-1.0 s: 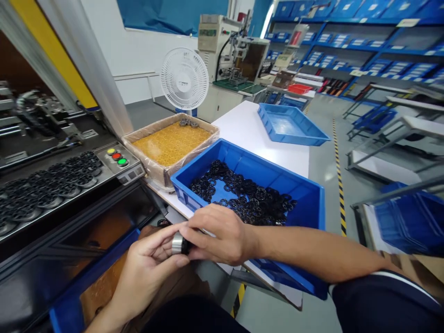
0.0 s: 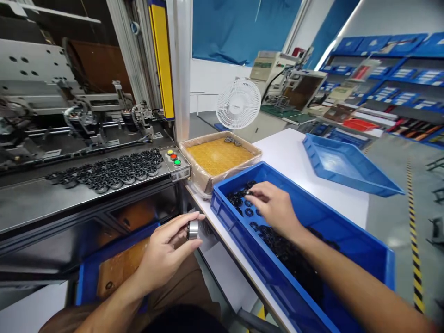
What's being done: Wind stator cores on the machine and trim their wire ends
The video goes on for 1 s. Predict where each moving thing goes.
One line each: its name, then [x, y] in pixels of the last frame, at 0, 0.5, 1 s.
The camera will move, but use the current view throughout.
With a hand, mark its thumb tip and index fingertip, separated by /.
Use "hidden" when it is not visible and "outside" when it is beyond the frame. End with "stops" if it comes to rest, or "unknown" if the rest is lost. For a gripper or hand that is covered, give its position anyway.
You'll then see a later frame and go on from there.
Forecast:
silver stator core: [194, 229] [220, 248] [219, 246]
black plastic end cap: [246, 195] [228, 249] [226, 249]
left hand: [200, 239]/[200, 215] [231, 266]/[231, 233] [229, 267]/[231, 231]
right hand: [245, 198]/[246, 196] [229, 258]/[232, 252] [231, 258]/[228, 244]

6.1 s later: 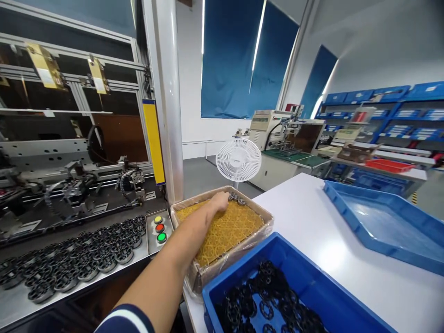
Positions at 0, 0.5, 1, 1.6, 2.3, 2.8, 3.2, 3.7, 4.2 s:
silver stator core: hidden [232, 200] outside hidden outside outside hidden outside outside
black plastic end cap: hidden hidden hidden hidden hidden hidden hidden [266, 317] [266, 303]
left hand: [234, 204]/[232, 198] [238, 202]/[237, 194] outside unknown

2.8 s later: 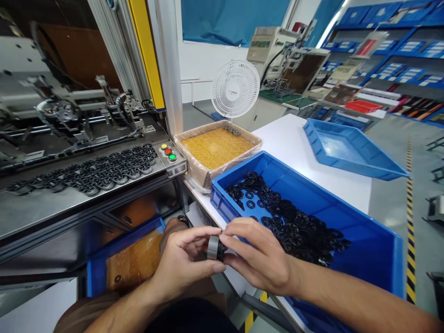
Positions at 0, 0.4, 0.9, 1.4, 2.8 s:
silver stator core: [213, 247] [212, 256] [210, 246] [193, 231] [211, 255]
black plastic end cap: [221, 249] [221, 260] [210, 252] [187, 232] hidden
black plastic end cap: hidden hidden [255, 193] [257, 185] [220, 255]
left hand: [225, 272]/[221, 231] [225, 286]/[224, 241] [210, 251]/[216, 236] [203, 245]/[203, 217] [226, 281]/[224, 237]
right hand: [227, 256]/[222, 240] [228, 273]/[222, 252] [250, 192]/[251, 189] [252, 190]/[251, 188] [228, 266]/[220, 247]

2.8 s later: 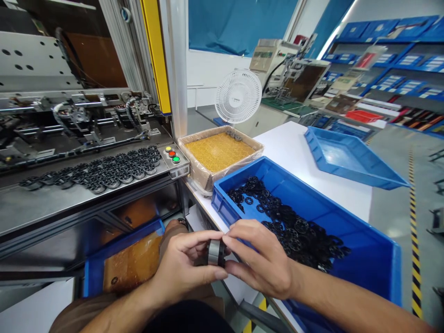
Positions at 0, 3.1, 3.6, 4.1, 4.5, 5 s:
silver stator core: hidden [243, 138] [244, 151] [176, 223] [206, 240] [226, 250]
black plastic end cap: hidden hidden hidden hidden [231, 243] [234, 252]
left hand: [228, 278]/[227, 236] [245, 142]/[244, 137] [247, 154]/[245, 145] [185, 245]/[184, 211] [216, 268]/[215, 223] [237, 279]/[235, 234]

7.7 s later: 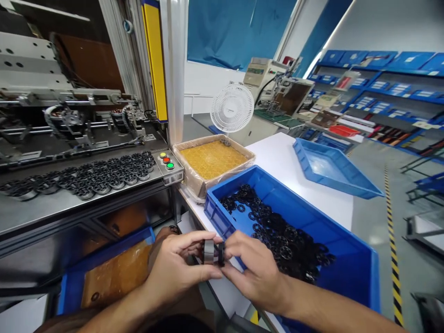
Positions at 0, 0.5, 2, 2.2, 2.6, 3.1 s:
silver stator core: [209, 252] [209, 256] [209, 259] [213, 262] [173, 232] [55, 194]
black plastic end cap: [221, 253] [218, 257] [217, 261] [219, 265] [177, 236] hidden
left hand: [221, 278]/[219, 237] [222, 280]/[221, 240] [222, 291]/[222, 244] [223, 292]/[224, 246] [172, 239]/[181, 215] [63, 194]/[65, 190]
right hand: [221, 262]/[222, 267] [224, 264]/[220, 246] [222, 270]/[219, 251] [223, 269]/[218, 251] [224, 256]/[218, 240] [238, 235]/[228, 221]

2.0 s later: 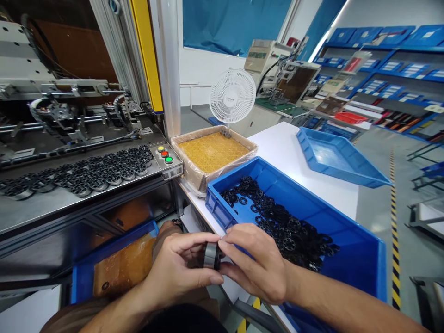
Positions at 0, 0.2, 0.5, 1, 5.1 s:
silver stator core: [210, 255] [214, 258] [172, 228] [51, 193] hidden
black plastic end cap: [218, 257] [221, 261] [176, 233] hidden hidden
yellow-brown oiled paper sheet: [213, 151] [213, 151] [213, 151] [213, 151] [123, 265]
left hand: [224, 288]/[223, 241] [225, 289]/[225, 242] [172, 236]/[180, 211] [58, 192]/[61, 188] [127, 266]/[122, 263]
right hand: [224, 266]/[220, 248] [224, 265]/[219, 248] [225, 251]/[219, 236] [240, 229]/[230, 215] unknown

